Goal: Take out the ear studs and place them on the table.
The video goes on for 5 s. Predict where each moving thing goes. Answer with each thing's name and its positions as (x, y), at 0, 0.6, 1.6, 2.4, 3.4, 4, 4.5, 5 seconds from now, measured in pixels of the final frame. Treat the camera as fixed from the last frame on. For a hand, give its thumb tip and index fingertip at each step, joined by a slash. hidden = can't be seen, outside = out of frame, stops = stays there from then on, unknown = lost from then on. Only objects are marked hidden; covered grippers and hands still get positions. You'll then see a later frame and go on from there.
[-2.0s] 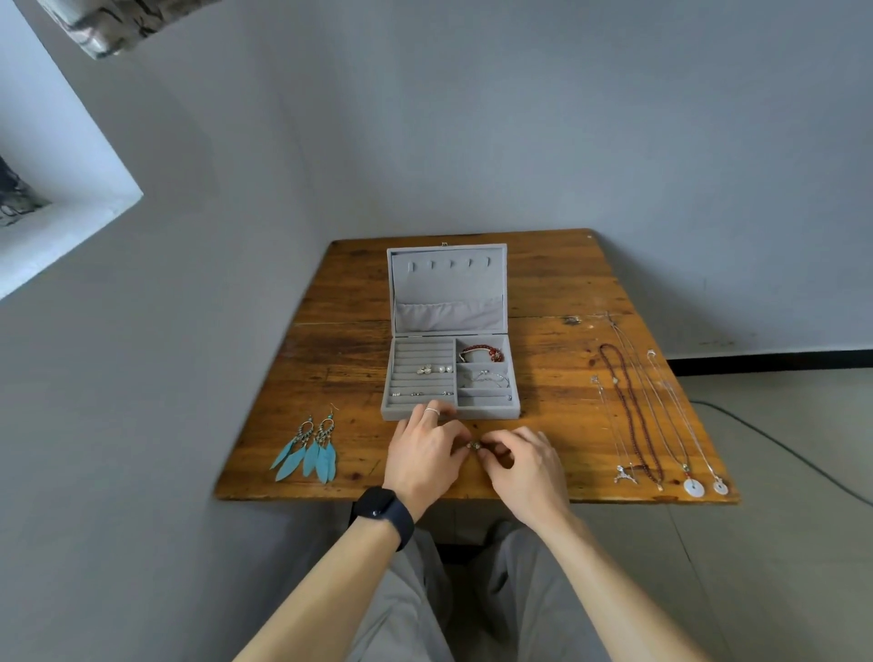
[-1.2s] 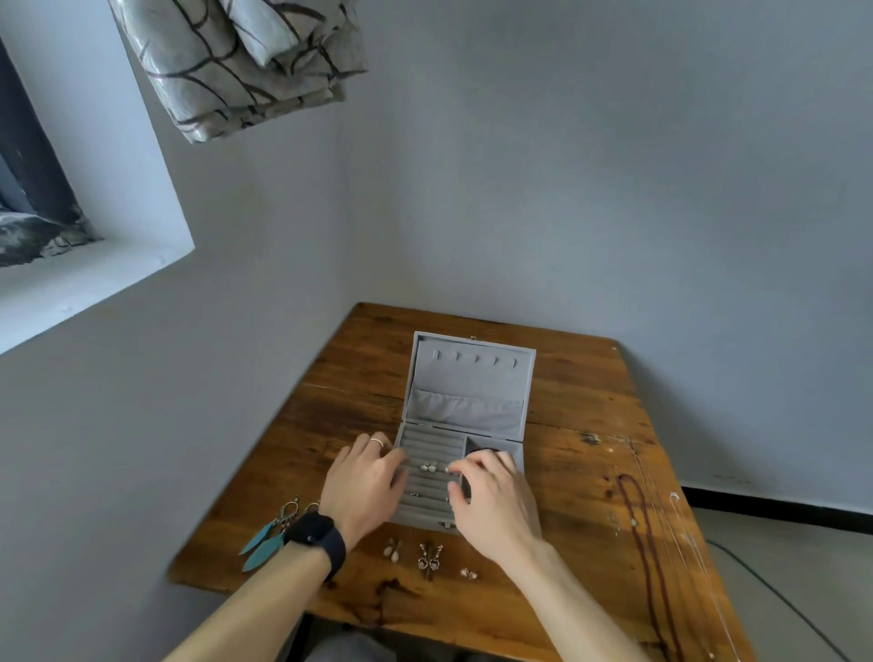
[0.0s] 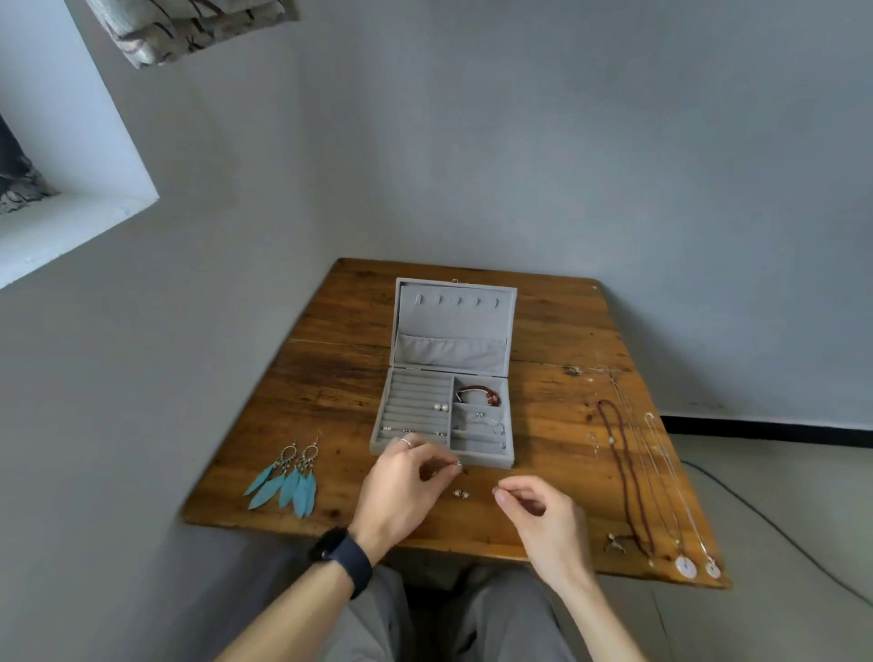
ornate gold ear stud: (462, 468) (493, 498) (505, 495) (497, 494) stops
ornate gold ear stud: (496, 487) (513, 502) stops
white pearl ear stud: (436, 407) (436, 407) (436, 407) (436, 407) (435, 403) (372, 480) (371, 517) (370, 519)
white pearl ear stud: (445, 407) (445, 407) (445, 407) (445, 407) (444, 405) (419, 486) (383, 521) (380, 522)
left hand: (457, 463)/(456, 456) (495, 487)/(495, 478) (503, 484)/(509, 472) (449, 463)/(459, 449) (432, 394)/(434, 389) (373, 486)/(376, 472) (369, 521)/(367, 502) (370, 526)/(366, 503)
right hand: (497, 496)/(497, 490) (518, 505)/(518, 496) (518, 503)/(521, 488) (520, 519)/(516, 493) (444, 403)/(442, 397) (421, 491)/(418, 484) (384, 526)/(387, 515) (385, 533)/(389, 515)

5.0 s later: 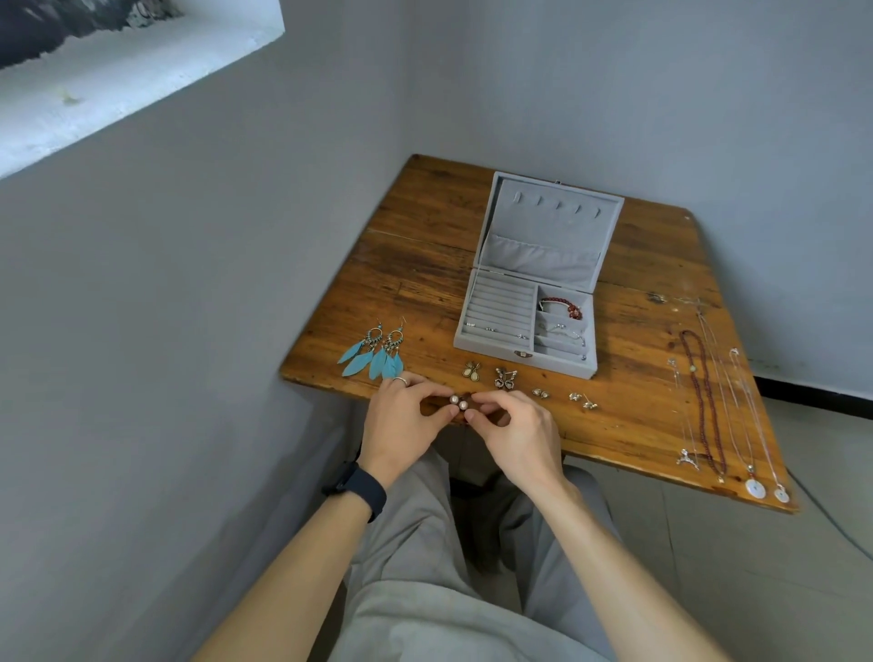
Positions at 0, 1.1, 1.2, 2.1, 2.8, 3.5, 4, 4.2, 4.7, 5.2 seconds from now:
tiny silver ear stud: (475, 325) (481, 323) (482, 322) (530, 391) (541, 429) (511, 419) (506, 417) stops
tiny silver ear stud: (469, 324) (469, 324) (469, 324) hidden (470, 324) (493, 413) stops
left hand: (456, 405)/(451, 385) (475, 327)/(465, 281) (476, 332)/(468, 287) (476, 333)/(475, 306) (474, 323)/(472, 323) (494, 410)/(493, 407) stops
right hand: (470, 413)/(473, 398) (489, 318)/(491, 308) (482, 318)/(483, 308) (530, 393)/(534, 395) (545, 429)/(548, 431) (515, 420)/(516, 418) (508, 420)/(512, 414) stops

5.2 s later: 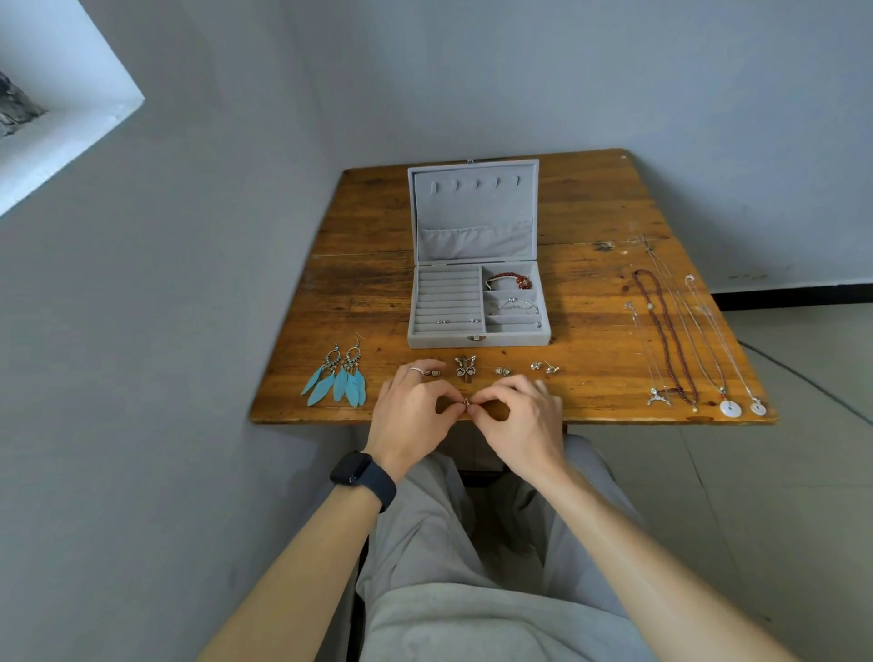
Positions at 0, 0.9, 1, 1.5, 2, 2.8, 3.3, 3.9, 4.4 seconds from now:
tiny metal ear stud: (441, 321) (441, 321) (441, 321) (442, 321) (427, 320) (387, 357) (494, 394) (502, 404) (504, 403)
tiny metal ear stud: (447, 321) (447, 321) (447, 321) (448, 320) (448, 319) (443, 303) (518, 396) (514, 404) (514, 403)
left hand: (459, 402)/(459, 395) (423, 319)/(426, 299) (428, 315)/(433, 300) (436, 312)/(443, 312) (422, 314)/(426, 311) (383, 355)/(382, 353) (492, 389)/(495, 386) (501, 399)/(500, 395) (501, 399)/(501, 397)
right hand: (471, 407)/(474, 399) (460, 313)/(457, 301) (453, 310)/(450, 299) (451, 318)/(443, 309) (447, 318)/(443, 315) (446, 298)/(445, 300) (521, 404)/(523, 403) stops

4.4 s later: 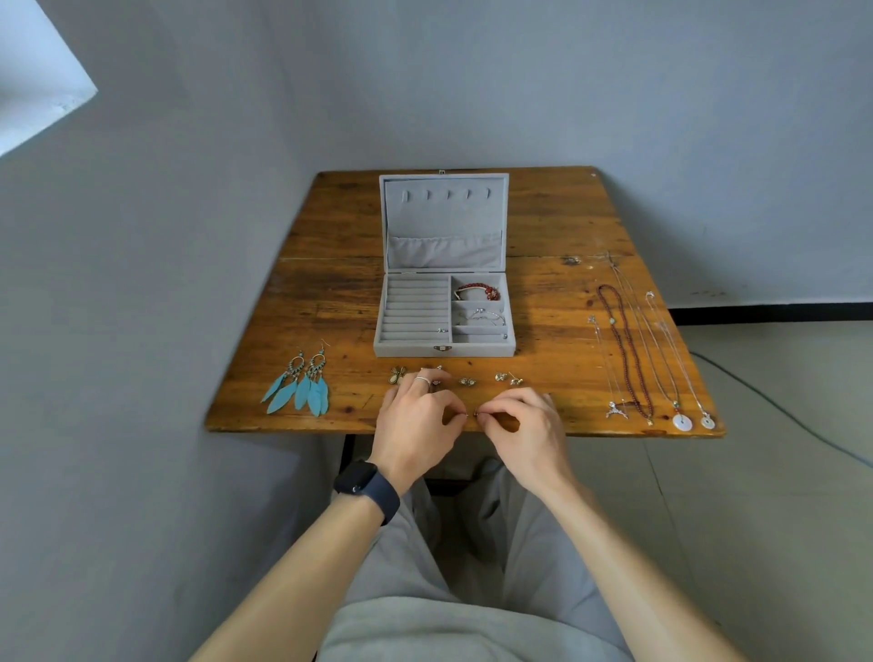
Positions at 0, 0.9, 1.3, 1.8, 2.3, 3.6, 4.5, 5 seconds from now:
tiny crystal ear stud: (445, 329) (445, 329) (445, 329) (441, 329) (446, 326) (525, 388) (524, 410) (519, 413)
tiny crystal ear stud: (439, 329) (439, 329) (439, 329) (439, 329) (439, 329) (436, 330) (510, 408) (507, 410)
left hand: (464, 410)/(464, 408) (459, 407)/(459, 395) (414, 347)/(418, 323) (410, 324)/(404, 300) (408, 323)/(404, 299) (433, 326)/(430, 324) (510, 404)/(503, 400) (506, 406)/(500, 401)
right hand: (482, 418)/(482, 412) (482, 420)/(483, 408) (482, 381)/(473, 367) (442, 322)/(438, 313) (445, 319)/(443, 321) (528, 391)/(525, 387) (526, 415)/(526, 410) (523, 418)/(524, 408)

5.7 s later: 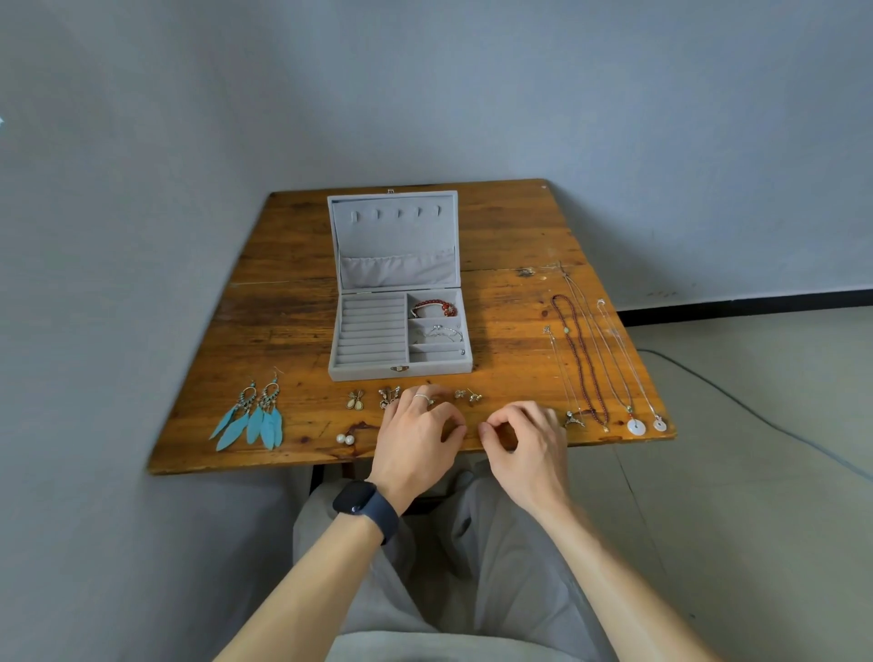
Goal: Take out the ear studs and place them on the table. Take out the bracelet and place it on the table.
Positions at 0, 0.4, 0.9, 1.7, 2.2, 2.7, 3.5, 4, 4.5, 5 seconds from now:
red braided bracelet: (434, 307) (434, 307) (434, 307) (434, 307) (434, 307) (434, 307) (438, 309) (465, 279) (505, 287) (495, 294)
silver bangle with red charm: hidden hidden hidden hidden hidden (435, 285) (519, 335) (510, 338) (510, 334) (504, 337)
left hand: (463, 422)/(462, 419) (463, 426)/(463, 422) (463, 427)/(461, 420) (392, 334)/(386, 307) (384, 330)/(381, 301) (383, 332)/(378, 302) (414, 294)/(417, 297) (462, 257)/(460, 259) (493, 263)/(485, 270) (478, 287)/(479, 265)
right hand: (484, 427)/(491, 428) (476, 431)/(481, 424) (477, 437)/(479, 425) (479, 376)/(476, 363) (414, 306)/(416, 306) (453, 269)/(447, 273) (519, 331)/(513, 334) (516, 330)/(509, 333) (509, 328)/(503, 333) (508, 328)/(502, 329)

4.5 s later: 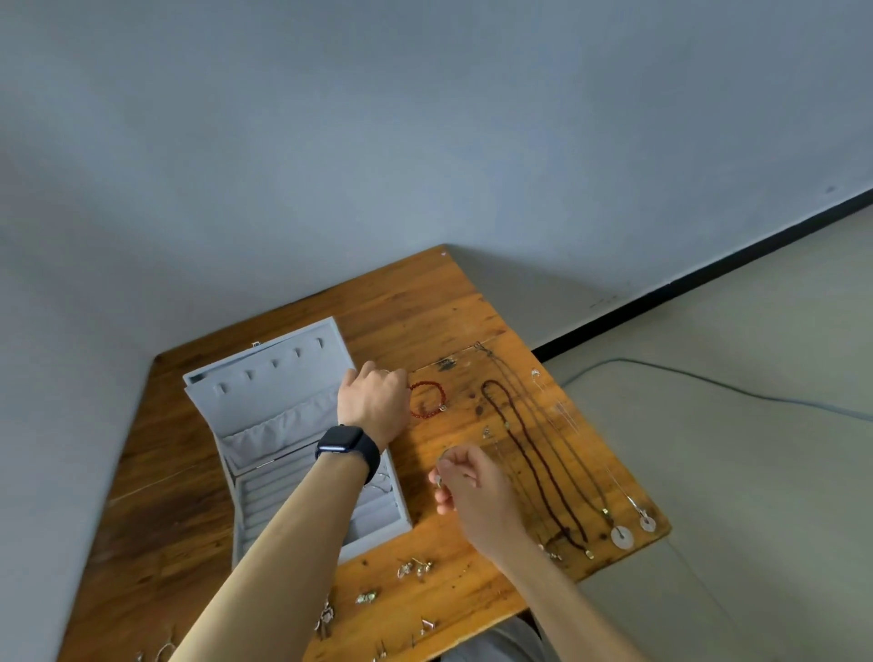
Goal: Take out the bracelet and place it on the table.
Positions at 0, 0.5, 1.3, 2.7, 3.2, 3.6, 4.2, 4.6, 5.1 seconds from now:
silver bangle with red charm: (443, 468) (437, 475) (445, 437) hidden hidden (440, 448) stops
thin silver bangle: hidden hidden (361, 493) (361, 481) (338, 466) (339, 460) (437, 495) (447, 501) (457, 491)
thin silver bracelet: hidden hidden hidden hidden (343, 503) hidden hidden hidden (347, 467)
left hand: (401, 380)/(397, 387) (389, 422)/(384, 391) (303, 507)/(301, 462) (300, 506)/(296, 462) (293, 512)/(296, 464) (318, 486)/(321, 461) (353, 475)/(363, 466) (357, 484)/(365, 461) (326, 440)/(338, 440)
right hand: (439, 462)/(434, 470) (437, 465)/(431, 468) (462, 427)/(473, 435) (362, 469)/(368, 462) (349, 442)/(352, 453) (353, 438)/(350, 456) (451, 476)/(445, 487) (444, 483)/(434, 472) (467, 477)/(458, 472)

